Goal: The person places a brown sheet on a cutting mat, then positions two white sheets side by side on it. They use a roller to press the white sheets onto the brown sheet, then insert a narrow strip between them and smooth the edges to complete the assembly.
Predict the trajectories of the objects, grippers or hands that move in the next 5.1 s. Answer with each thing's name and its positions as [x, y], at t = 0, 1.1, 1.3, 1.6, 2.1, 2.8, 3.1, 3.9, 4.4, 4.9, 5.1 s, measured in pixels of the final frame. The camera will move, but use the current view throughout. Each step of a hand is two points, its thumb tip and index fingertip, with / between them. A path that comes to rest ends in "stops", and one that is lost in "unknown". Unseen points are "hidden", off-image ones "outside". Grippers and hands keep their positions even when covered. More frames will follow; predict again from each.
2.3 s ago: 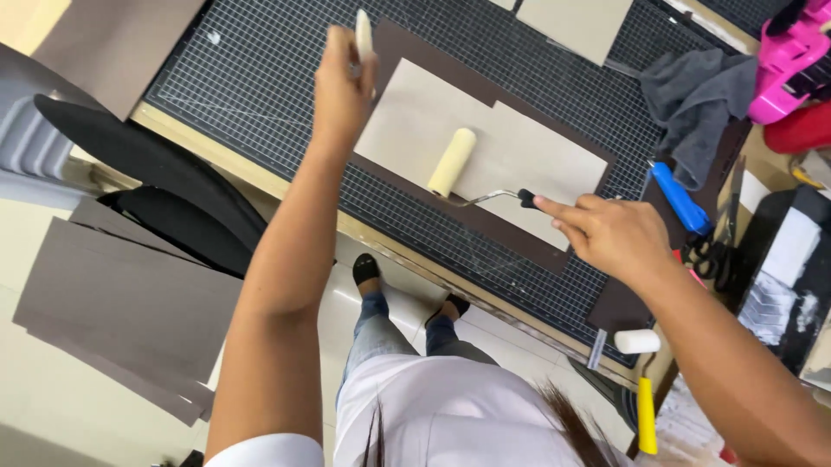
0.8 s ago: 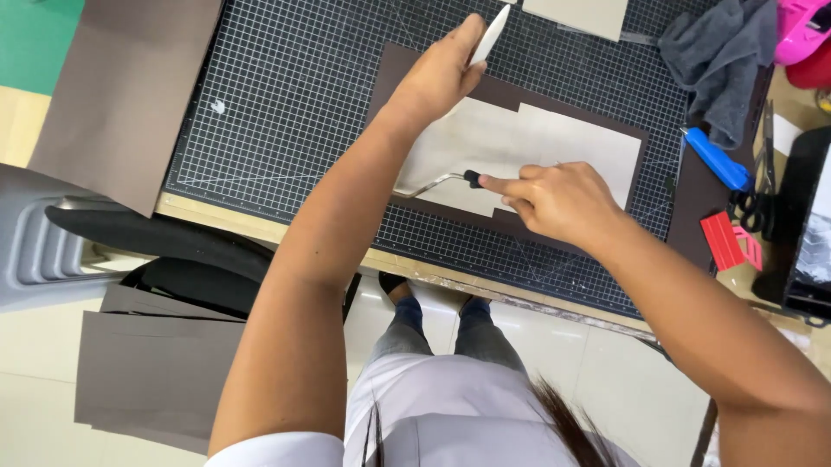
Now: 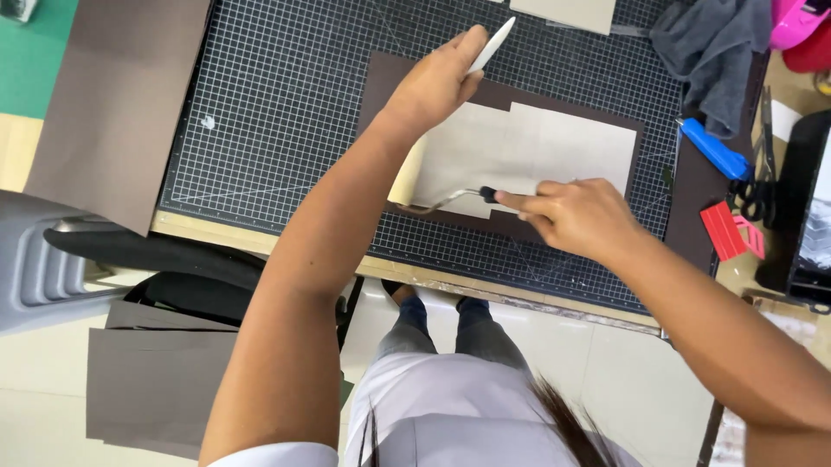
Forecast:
cream paint roller with black handle: [441, 201] [596, 215] [611, 239] [603, 256] [602, 178] outside [808, 273] [801, 271] stops
white bone folder: [487, 52] [492, 96] [555, 110] [598, 136] [587, 130] [630, 77] [686, 62] [750, 91] [770, 54] [674, 239] [674, 239]
left hand: [468, 75]/[472, 65] [504, 103]/[491, 94] [564, 122]/[551, 112] [599, 147]/[588, 140] [593, 141]/[576, 137] [638, 82]/[625, 64] [696, 59]/[690, 40] [760, 97]/[769, 77] [776, 68]/[786, 41] [670, 182]/[667, 157] [439, 148]/[428, 119]
right hand: [531, 212]/[499, 196] [666, 288]/[657, 253] [666, 321]/[664, 285] [635, 328]/[639, 298] [626, 245]/[627, 218] outside [796, 321]/[813, 302] [687, 130]/[690, 130] [699, 121]/[697, 122] [766, 152]/[774, 141] [599, 221]/[597, 217]

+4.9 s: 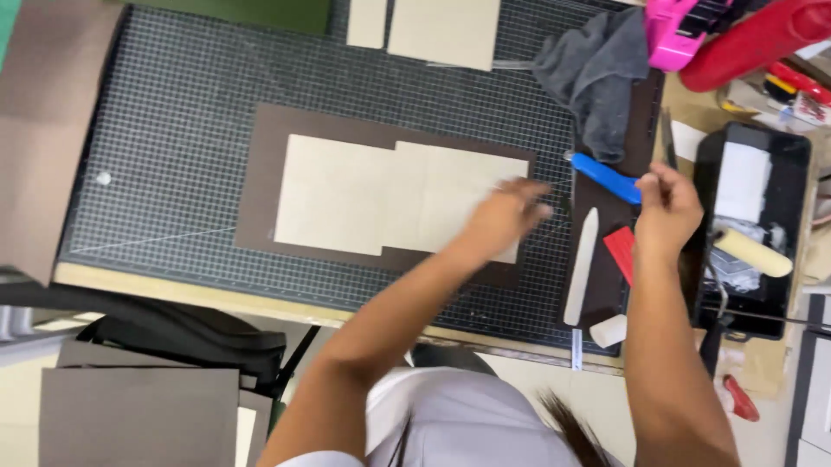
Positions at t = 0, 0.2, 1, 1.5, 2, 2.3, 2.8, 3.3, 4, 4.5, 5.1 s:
square off-white board: [335, 195] [335, 195] [328, 192] [293, 181] [299, 139] [314, 133] [319, 174] [318, 183] stops
left hand: [547, 212]/[547, 187] [311, 190]/[299, 163] [272, 234]/[249, 185] [186, 184]/[180, 155] [194, 148]/[208, 121] [218, 149]/[220, 116] [237, 187]/[239, 156] [240, 192]/[245, 166] [246, 196]/[251, 166] [246, 198]/[254, 169] [243, 202]/[251, 168]
right hand: [650, 177]/[656, 165] [483, 253]/[481, 249] [348, 278]/[378, 252] [350, 257]/[364, 232] [354, 183]/[371, 149] [352, 182]/[377, 148] [372, 214]/[379, 184] stops

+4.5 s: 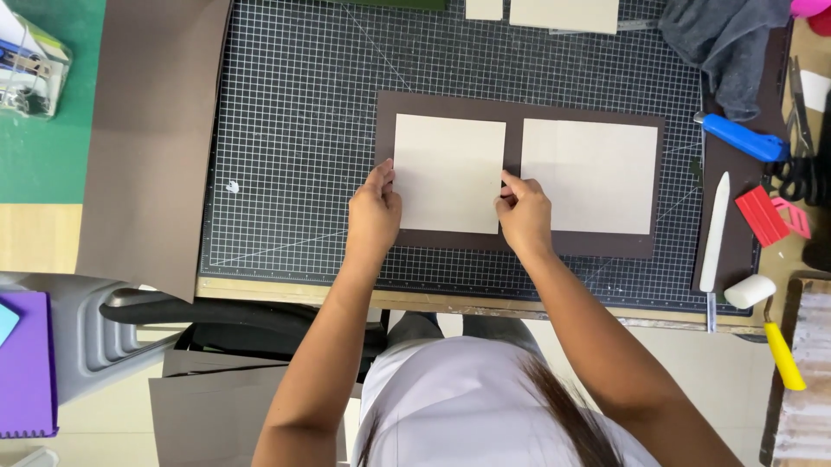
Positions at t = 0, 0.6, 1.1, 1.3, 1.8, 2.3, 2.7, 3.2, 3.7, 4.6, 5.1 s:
narrow off-white board strip: [539, 171] [539, 171] [539, 171] [539, 171] [539, 171] [539, 171] [547, 172] [554, 223] [545, 218] [613, 193] [565, 163]
left hand: [387, 198]/[389, 167] [386, 202]/[387, 167] [398, 205]/[393, 164] [399, 198]/[396, 157] [397, 227]/[419, 141] [397, 230]/[412, 133] [524, 130]/[524, 120] [516, 185]/[547, 167] [538, 272]/[543, 272] [607, 179]/[627, 140] [523, 129]/[519, 85]
right hand: [502, 201]/[504, 176] [501, 199]/[504, 174] [497, 199]/[503, 172] [498, 202]/[503, 152] [487, 234]/[486, 147] [488, 236]/[487, 134] [536, 272]/[542, 252] [538, 298]/[542, 288] [569, 315]/[581, 302] [553, 229]/[592, 182] [529, 197]/[565, 162]

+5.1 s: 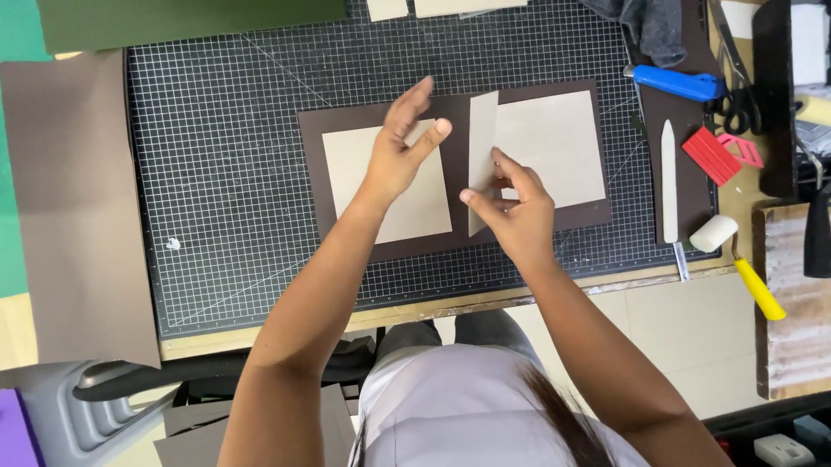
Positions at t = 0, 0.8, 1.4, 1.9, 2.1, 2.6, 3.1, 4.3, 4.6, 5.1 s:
narrow off-white board strip: [482, 160] [459, 161] [459, 162] stops
left hand: [444, 128]/[430, 83] [432, 155]/[439, 138] [430, 156]/[439, 138] [430, 156]/[439, 137] [430, 157]/[439, 136] [444, 188]/[437, 137] stops
right hand: [467, 195]/[495, 151] [445, 193]/[469, 161] [445, 192]/[469, 161] [443, 191]/[469, 160] [444, 191]/[469, 160] [454, 196]/[468, 158] stops

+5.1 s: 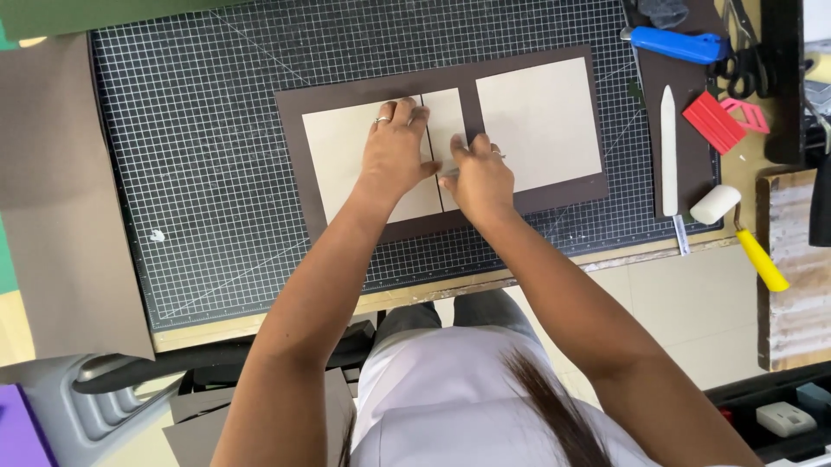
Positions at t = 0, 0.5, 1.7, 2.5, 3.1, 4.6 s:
square off-white board: [539, 125] [539, 125] [543, 126] [606, 114] [540, 133] [530, 136]
left hand: [436, 169]/[424, 115] [436, 169]/[448, 115] [519, 186]/[486, 131] [504, 174]/[496, 126] [475, 168]/[467, 131] [474, 161]/[470, 134]
right hand: [446, 184]/[456, 142] [464, 197]/[468, 183] [590, 148]/[596, 132] [671, 109]/[667, 108] [589, 128]/[590, 110] [576, 129]/[577, 110]

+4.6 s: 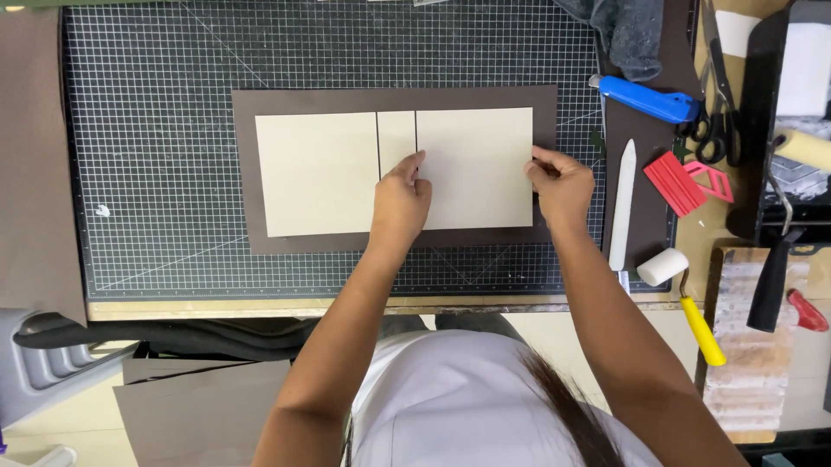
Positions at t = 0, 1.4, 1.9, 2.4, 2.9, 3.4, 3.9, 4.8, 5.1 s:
left hand: [417, 184]/[419, 156] [420, 189]/[423, 161] [412, 189]/[420, 157] [412, 191]/[424, 160] [413, 193]/[427, 164] [426, 233]/[428, 167] [430, 231]/[434, 174] [427, 228]/[428, 174] [418, 214]/[426, 175]
right hand: [529, 167]/[532, 149] [530, 168]/[532, 150] [527, 168]/[534, 148] [528, 167]/[533, 148] [527, 167]/[532, 149] [527, 168]/[532, 149] [527, 169]/[532, 149] [522, 171]/[532, 148] [512, 197]/[539, 153]

